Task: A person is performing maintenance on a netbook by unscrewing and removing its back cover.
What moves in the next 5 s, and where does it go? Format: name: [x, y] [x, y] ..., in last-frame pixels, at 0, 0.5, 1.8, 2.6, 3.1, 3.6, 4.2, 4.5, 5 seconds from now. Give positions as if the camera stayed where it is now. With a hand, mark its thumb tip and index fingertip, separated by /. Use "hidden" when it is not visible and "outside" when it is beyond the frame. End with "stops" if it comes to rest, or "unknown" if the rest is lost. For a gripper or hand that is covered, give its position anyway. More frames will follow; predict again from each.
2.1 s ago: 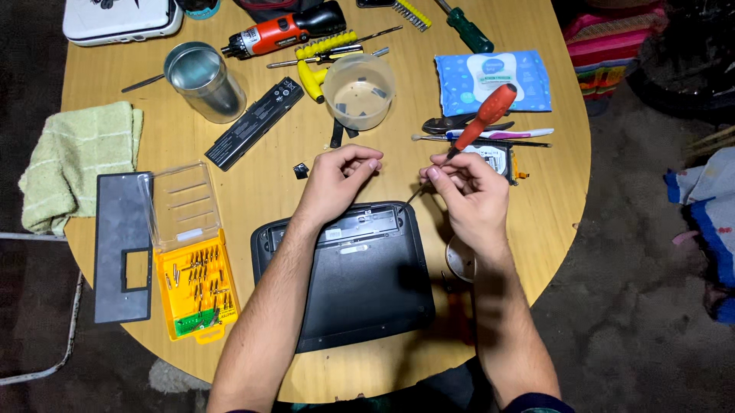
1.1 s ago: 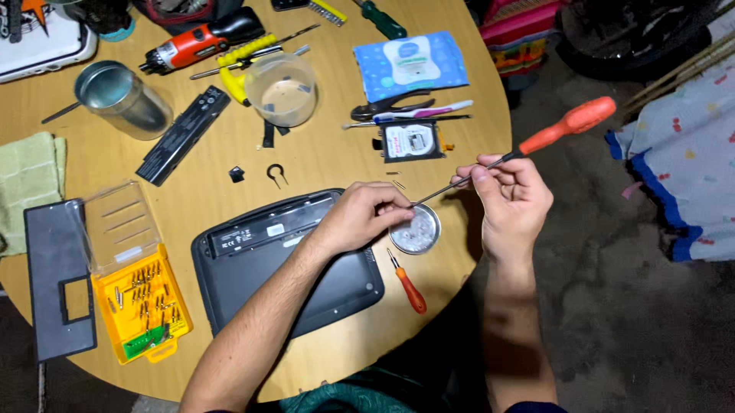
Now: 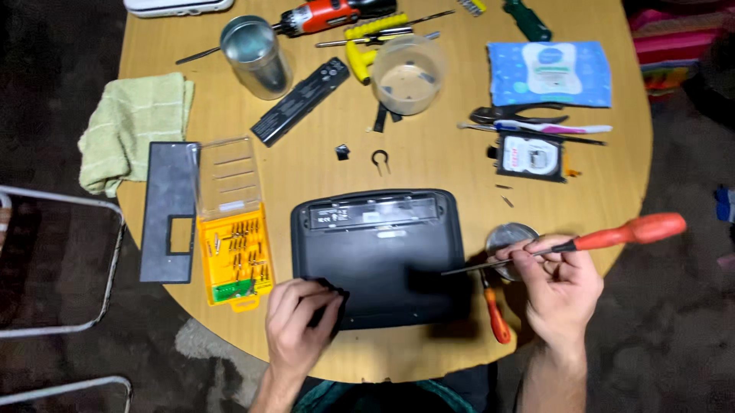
long screwdriver with orange-red handle: [571, 245] [542, 215] [581, 216] [541, 240] [486, 208] stops
left hand: [343, 294]/[334, 295] [348, 276]/[339, 266] [386, 279]/[389, 254] [383, 287]/[388, 273] [379, 295]/[384, 288] [379, 297]/[379, 290] stops
right hand: [518, 251]/[530, 252] [501, 211]/[502, 210] [555, 210]/[542, 212] [509, 228]/[506, 227] [458, 199]/[454, 197] stops

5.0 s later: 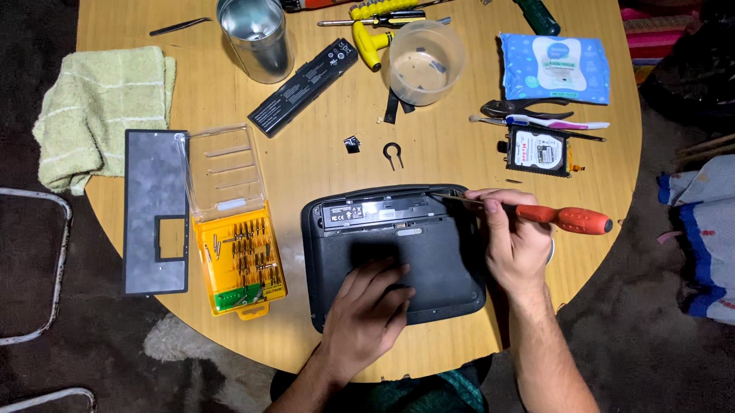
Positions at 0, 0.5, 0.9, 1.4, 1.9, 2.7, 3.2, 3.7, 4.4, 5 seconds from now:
long screwdriver with orange-red handle: [521, 211] [522, 212] [517, 208] [501, 197] [496, 192] [496, 181] [515, 181] [505, 175] [497, 171] [494, 171]
left hand: [408, 302]/[409, 293] [408, 300]/[407, 293] [407, 300]/[408, 293] [408, 299]/[408, 293] [407, 286]/[414, 268] [536, 206]/[514, 171] [510, 200]/[527, 173] [503, 182]/[492, 178] [486, 191]/[501, 165] [472, 193]/[469, 177]
right hand: [493, 201]/[487, 199] [492, 202]/[488, 200] [486, 199]/[482, 197] [466, 195]/[477, 197] [464, 196]/[470, 194] [487, 208]/[497, 184] [527, 183]/[559, 178] [495, 184]/[530, 171] [514, 166]/[538, 163] [471, 175]/[518, 162]

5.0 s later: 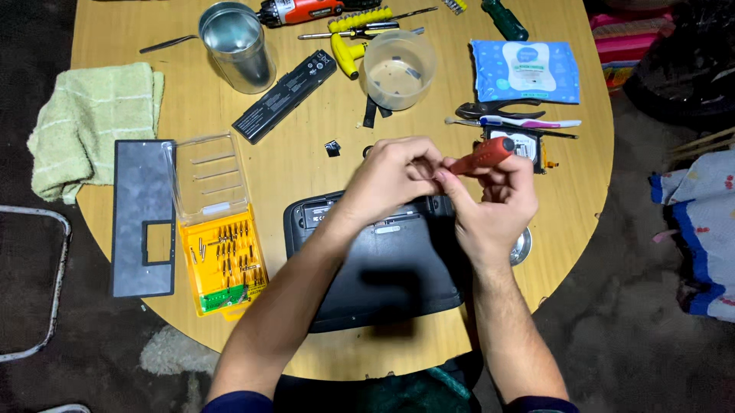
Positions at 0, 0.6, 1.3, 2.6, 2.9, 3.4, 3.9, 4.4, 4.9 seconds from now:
long screwdriver with orange-red handle: [462, 166] [459, 162] [450, 158] [709, 265] [709, 272] [662, 261] [439, 203] [444, 216] [444, 219]
left hand: [444, 189]/[439, 173] [423, 191]/[429, 180] [421, 195]/[425, 184] [521, 238]/[514, 235] [502, 233]/[500, 224] [429, 208]/[431, 203] [316, 236]/[319, 229] stops
right hand: [439, 170]/[481, 156] [432, 167]/[442, 147] [422, 172]/[428, 163] [651, 248]/[658, 245] [660, 259]/[664, 255] [623, 248]/[620, 240] [402, 202]/[404, 196] [410, 205]/[411, 201] [410, 206]/[411, 203]

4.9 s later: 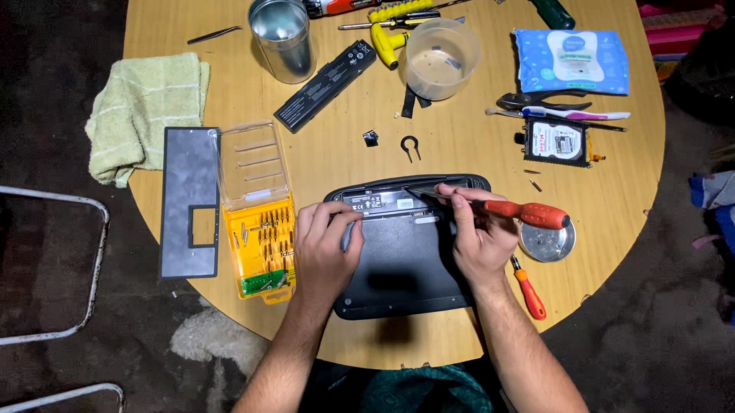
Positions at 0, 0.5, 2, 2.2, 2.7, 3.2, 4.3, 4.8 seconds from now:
long screwdriver with orange-red handle: [489, 206] [494, 206] [439, 192] [442, 195] [478, 198] [460, 181] [446, 168] [464, 184]
left hand: [356, 221]/[359, 217] [356, 222]/[359, 217] [485, 198]/[462, 169] [470, 209]/[488, 177] [513, 184]/[480, 189] [448, 193]/[459, 182] [425, 185]/[435, 180] [450, 187]/[425, 185]
right hand: [453, 193]/[455, 190] [457, 192]/[458, 191] [417, 197]/[411, 196] [422, 197]/[412, 194] [477, 211]/[508, 175] [486, 186]/[492, 172] [452, 170]/[471, 151] [446, 172]/[455, 164]

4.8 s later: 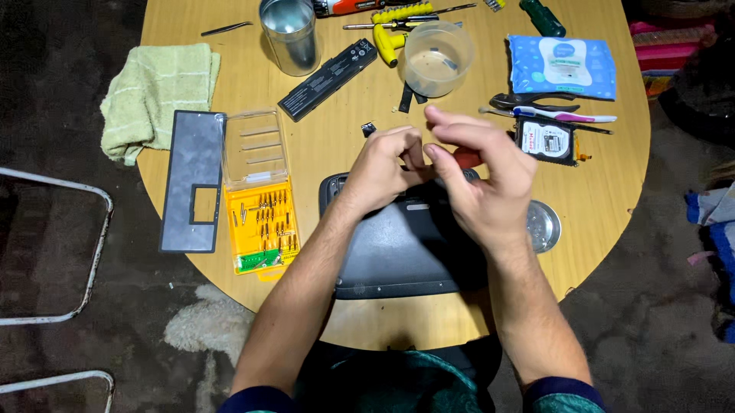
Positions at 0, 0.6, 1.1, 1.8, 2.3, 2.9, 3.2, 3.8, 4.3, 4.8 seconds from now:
long screwdriver with orange-red handle: [450, 162] [408, 130] [684, 262] [715, 280] [714, 283] [499, 199] [438, 178] [428, 175] [404, 151] [373, 120]
left hand: [440, 171]/[415, 167] [437, 159]/[412, 153] [536, 238]/[550, 194] [561, 226]/[552, 225] [556, 200]/[556, 192] [335, 213]/[337, 207] [348, 222]/[350, 218] [347, 227]/[349, 220] [360, 134]/[384, 115] [411, 114]/[392, 89]
right hand: [431, 143]/[438, 136] [453, 185]/[459, 164] [670, 238]/[658, 250] outside/[719, 280] outside/[716, 284] [500, 189]/[472, 193] [432, 168]/[418, 173] [418, 165]/[409, 170] [350, 163]/[357, 156] [372, 135]/[385, 120]

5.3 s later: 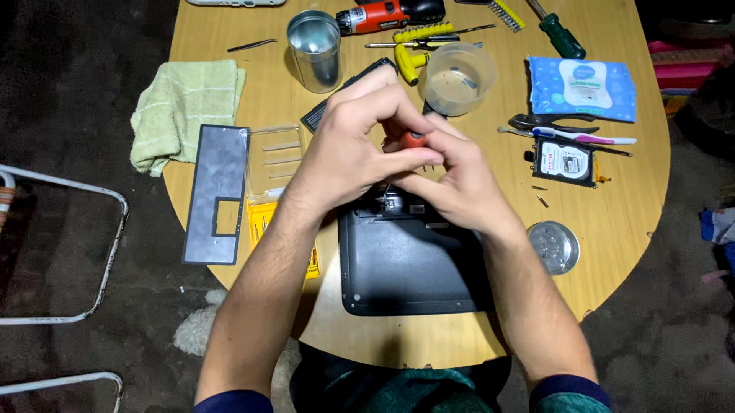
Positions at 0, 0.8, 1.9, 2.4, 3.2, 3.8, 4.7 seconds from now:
long screwdriver with orange-red handle: [408, 146] [411, 152] [402, 143] [402, 147] [462, 164] [681, 248] [664, 222]
left hand: [443, 150]/[423, 135] [439, 160]/[433, 143] [435, 154]/[429, 130] [440, 153]/[416, 127] [364, 201]/[360, 185] [528, 247]/[524, 244] [434, 254]/[431, 248]
right hand: [393, 168]/[397, 154] [389, 183]/[390, 168] [387, 169]/[390, 137] [384, 170]/[391, 152] [436, 170]/[437, 153] [653, 237]/[656, 227] [668, 214]/[670, 200]

